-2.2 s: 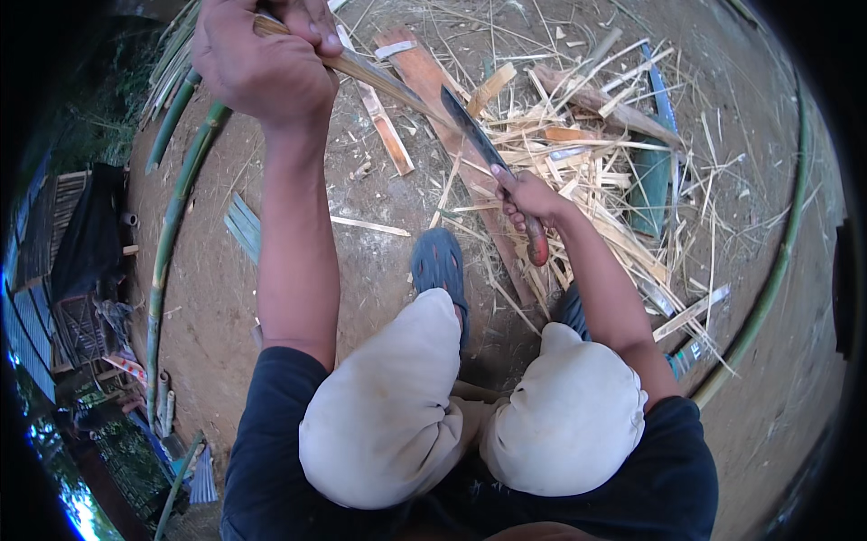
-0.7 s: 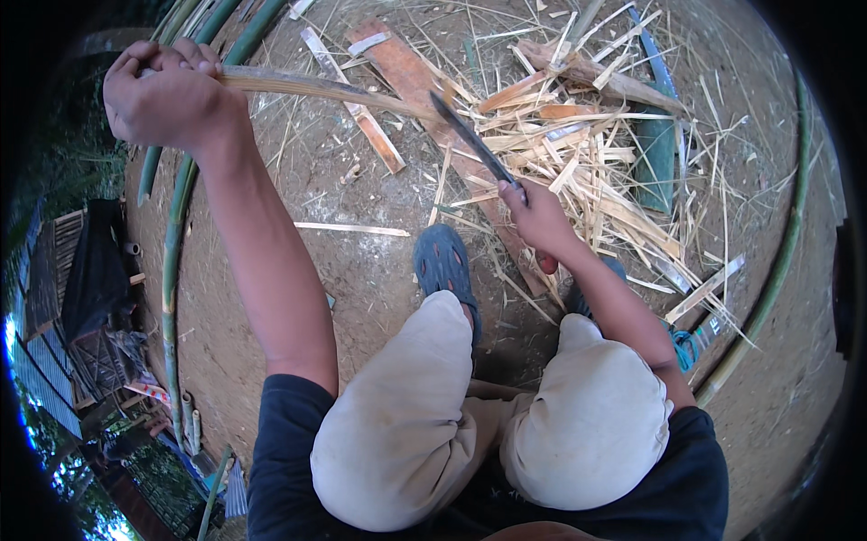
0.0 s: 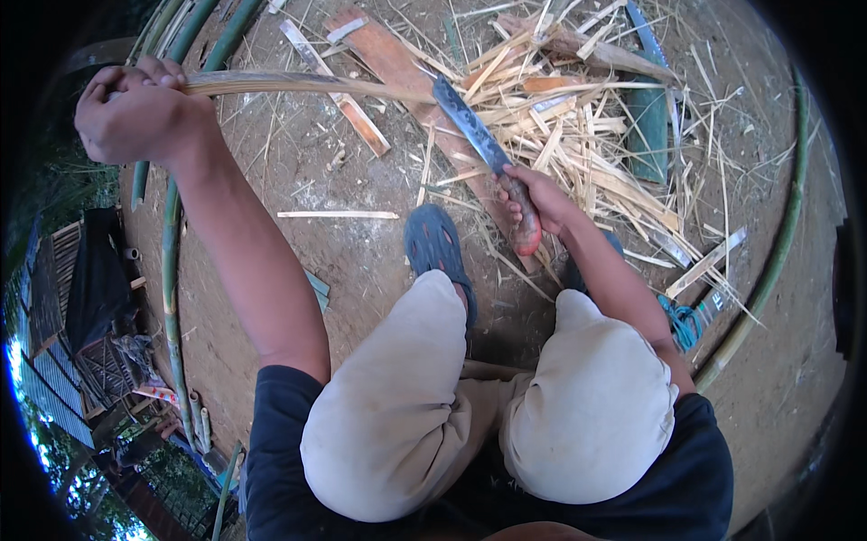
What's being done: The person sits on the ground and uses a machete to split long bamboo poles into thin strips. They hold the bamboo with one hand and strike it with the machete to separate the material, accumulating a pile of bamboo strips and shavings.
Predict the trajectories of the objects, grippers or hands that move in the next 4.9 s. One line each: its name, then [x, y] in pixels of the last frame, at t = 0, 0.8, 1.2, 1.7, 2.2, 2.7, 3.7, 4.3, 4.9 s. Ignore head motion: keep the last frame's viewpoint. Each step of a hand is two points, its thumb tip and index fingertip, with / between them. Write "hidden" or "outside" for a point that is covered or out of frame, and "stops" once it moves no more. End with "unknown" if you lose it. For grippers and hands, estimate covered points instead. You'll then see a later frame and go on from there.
machete with reddish handle: [492, 154] [418, 127] [386, 133] [476, 134] [422, 149] [459, 150] [475, 152] [408, 247] [408, 247]
flat pale bamboo slat: [287, 83] [295, 86] [285, 106] [302, 103] [285, 116] [287, 184] [226, 252] [347, 171] [377, 146]
left hand: [103, 88]/[122, 70] [101, 97]/[123, 79] [99, 145]/[119, 129] [103, 143]/[129, 112] [83, 177]/[104, 145] [131, 125]/[157, 107] [104, 195]/[121, 188] [184, 136]/[186, 135] [256, 235]/[317, 169]
right hand: [506, 163]/[494, 177] [453, 192]/[470, 175] [433, 185]/[454, 172] [483, 170]/[496, 165] [460, 196]/[474, 182] [501, 179]/[513, 171] [512, 176]/[528, 166] [503, 206]/[498, 221] [378, 99]/[370, 118]

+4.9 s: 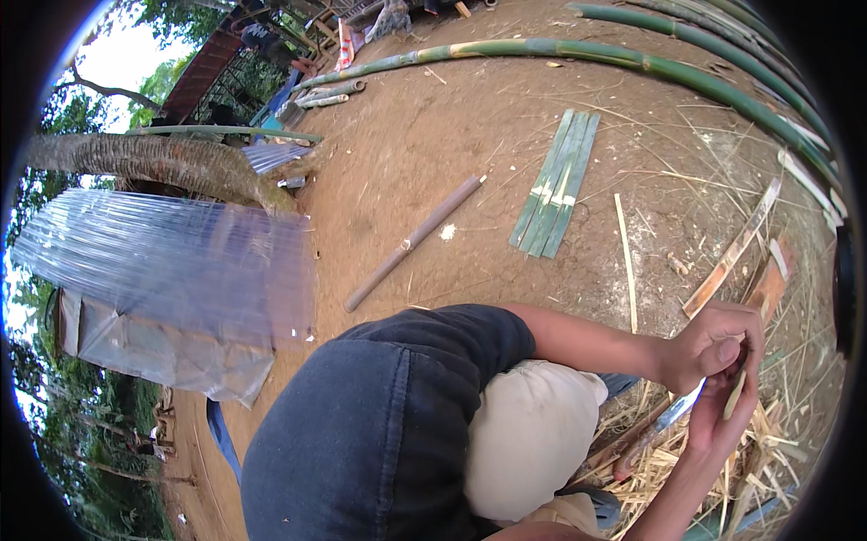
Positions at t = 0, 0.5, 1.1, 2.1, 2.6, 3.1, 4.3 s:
machete with reddish handle: [664, 422] [685, 403] [671, 414] [770, 405] [747, 387] [748, 384] [730, 437]
flat pale bamboo slat: [737, 390] hidden hidden [816, 325] [808, 368] [810, 350] [787, 370]
left hand: [733, 349]/[742, 363] [816, 301]/[792, 338] [832, 233]/[822, 259] unknown
right hand: [754, 357]/[738, 343] [676, 404]/[678, 404] [649, 423]/[677, 416] [713, 439]/[741, 430] [714, 402]/[716, 404] [714, 402]/[708, 408] [726, 429]/[711, 422]

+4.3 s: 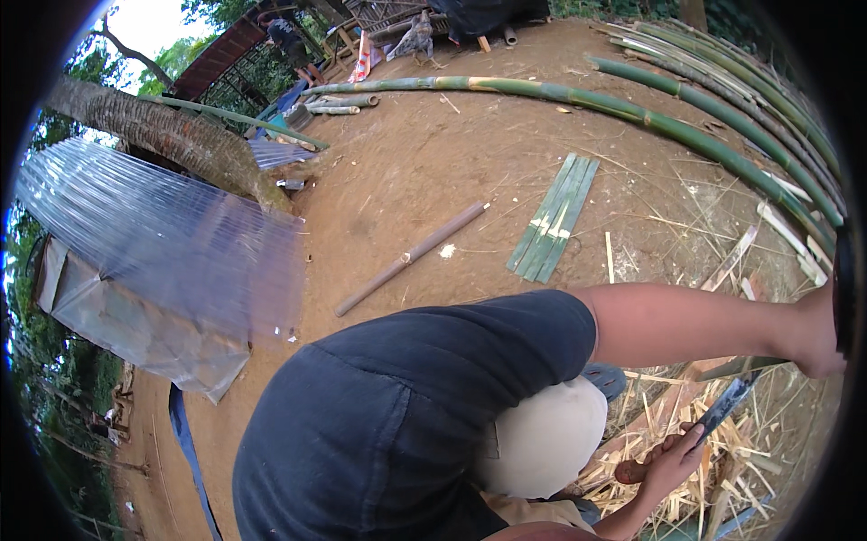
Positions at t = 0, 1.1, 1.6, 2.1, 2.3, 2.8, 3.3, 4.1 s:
machete with reddish handle: [706, 425] [713, 407] [738, 435] [701, 422] [726, 431] [705, 404] [706, 391] [710, 392]
flat pale bamboo slat: [752, 364] hidden hidden hidden hidden [776, 331] [770, 332] [790, 369]
right hand: [700, 426]/[685, 423] [700, 417]/[692, 422] [723, 441]/[707, 439] [694, 423]/[677, 431] [720, 438]/[698, 440] [692, 420]/[676, 430] [691, 409]/[678, 418] [687, 415]/[678, 423]

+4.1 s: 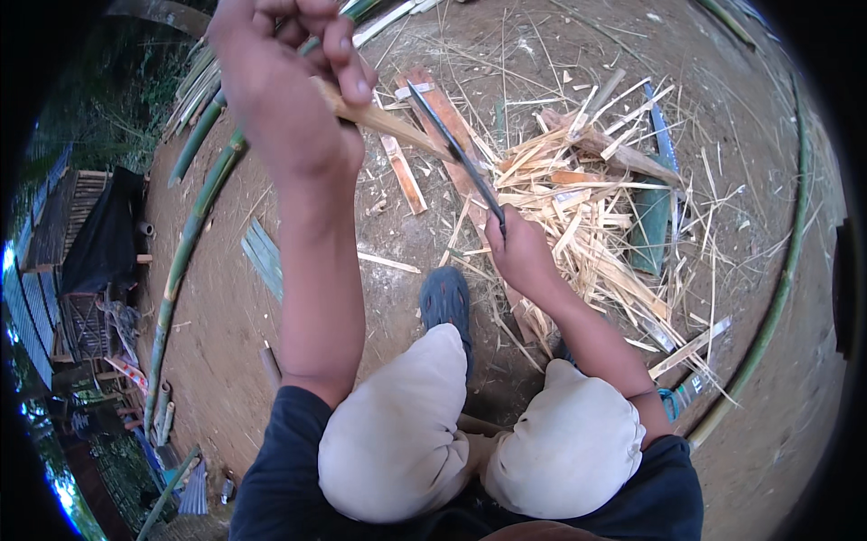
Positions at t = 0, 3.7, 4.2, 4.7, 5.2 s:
machete with reddish handle: [477, 180] [505, 197] [495, 195] [508, 205] [463, 199]
flat pale bamboo slat: [379, 120] hidden hidden hidden [341, 147]
right hand: [491, 217]/[501, 226] [503, 206]/[518, 226] [499, 201]/[509, 224] [508, 218]/[515, 221] [477, 228]/[490, 241]

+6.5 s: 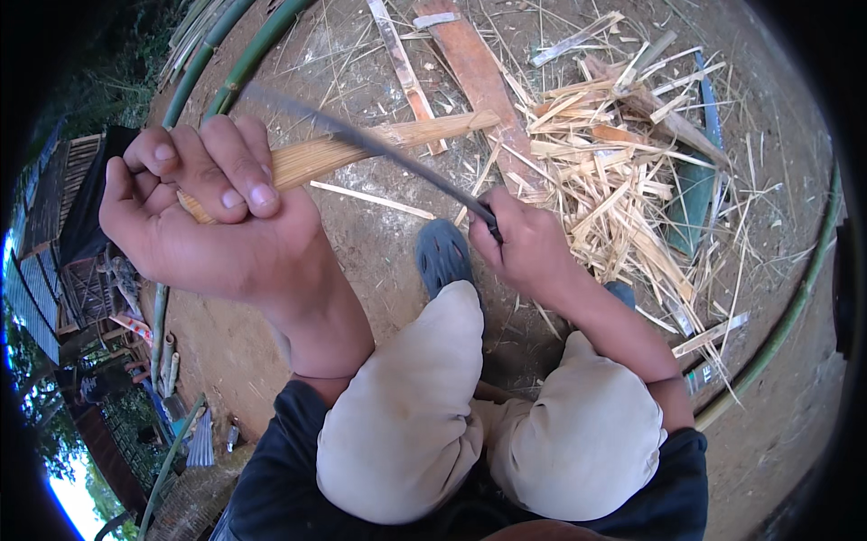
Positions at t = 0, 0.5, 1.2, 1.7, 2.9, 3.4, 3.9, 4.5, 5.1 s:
machete with reddish handle: [406, 162] [538, 158] [530, 171] [558, 179] [558, 179] [558, 179] [558, 179] [552, 180] [415, 196]
flat pale bamboo slat: [345, 147] [369, 125] [354, 139] [462, 190] [469, 240] [411, 73] [316, 155] [436, 204] [383, 223]
left hand: [117, 170]/[168, 170] [125, 148]/[172, 133] [122, 165]/[164, 156] [207, 399]/[316, 381] [258, 535]/[184, 524] [125, 394]/[85, 255] [120, 246]/[234, 179] [275, 409]/[372, 326] [241, 390]/[330, 339]
right hand: [481, 210]/[494, 209] [537, 188]/[546, 198] [537, 198]/[547, 212] [511, 206]/[526, 158] [496, 216]/[481, 181] [459, 118]/[465, 100] [466, 162]/[471, 113] [544, 220]/[556, 216] [490, 224]/[501, 212]

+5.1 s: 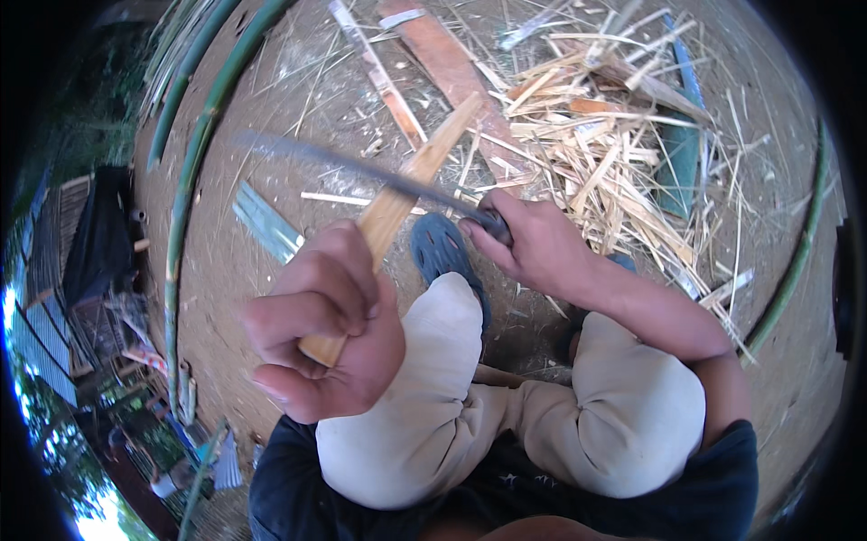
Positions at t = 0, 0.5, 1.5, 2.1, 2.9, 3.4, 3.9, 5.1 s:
machete with reddish handle: [413, 188] [433, 181] [464, 172] [521, 151] [533, 152] [476, 152] [497, 153] [506, 147]
flat pale bamboo slat: [387, 212] [384, 209] [378, 202] [389, 178] [421, 162] [422, 167] [411, 160] [438, 177]
left hand: [258, 383]/[343, 328] [370, 253]/[410, 244] [218, 327]/[301, 303] [210, 280]/[280, 276] [255, 264]/[317, 282] [259, 283]/[317, 299] [200, 235]/[270, 264] [226, 288]/[320, 306]
right hand: [488, 211]/[497, 199] [541, 171]/[545, 164] [507, 204]/[524, 190] [525, 177]/[540, 185] [539, 175]/[551, 193] [518, 185]/[528, 195] [512, 200]/[522, 201] [517, 191]/[524, 192]

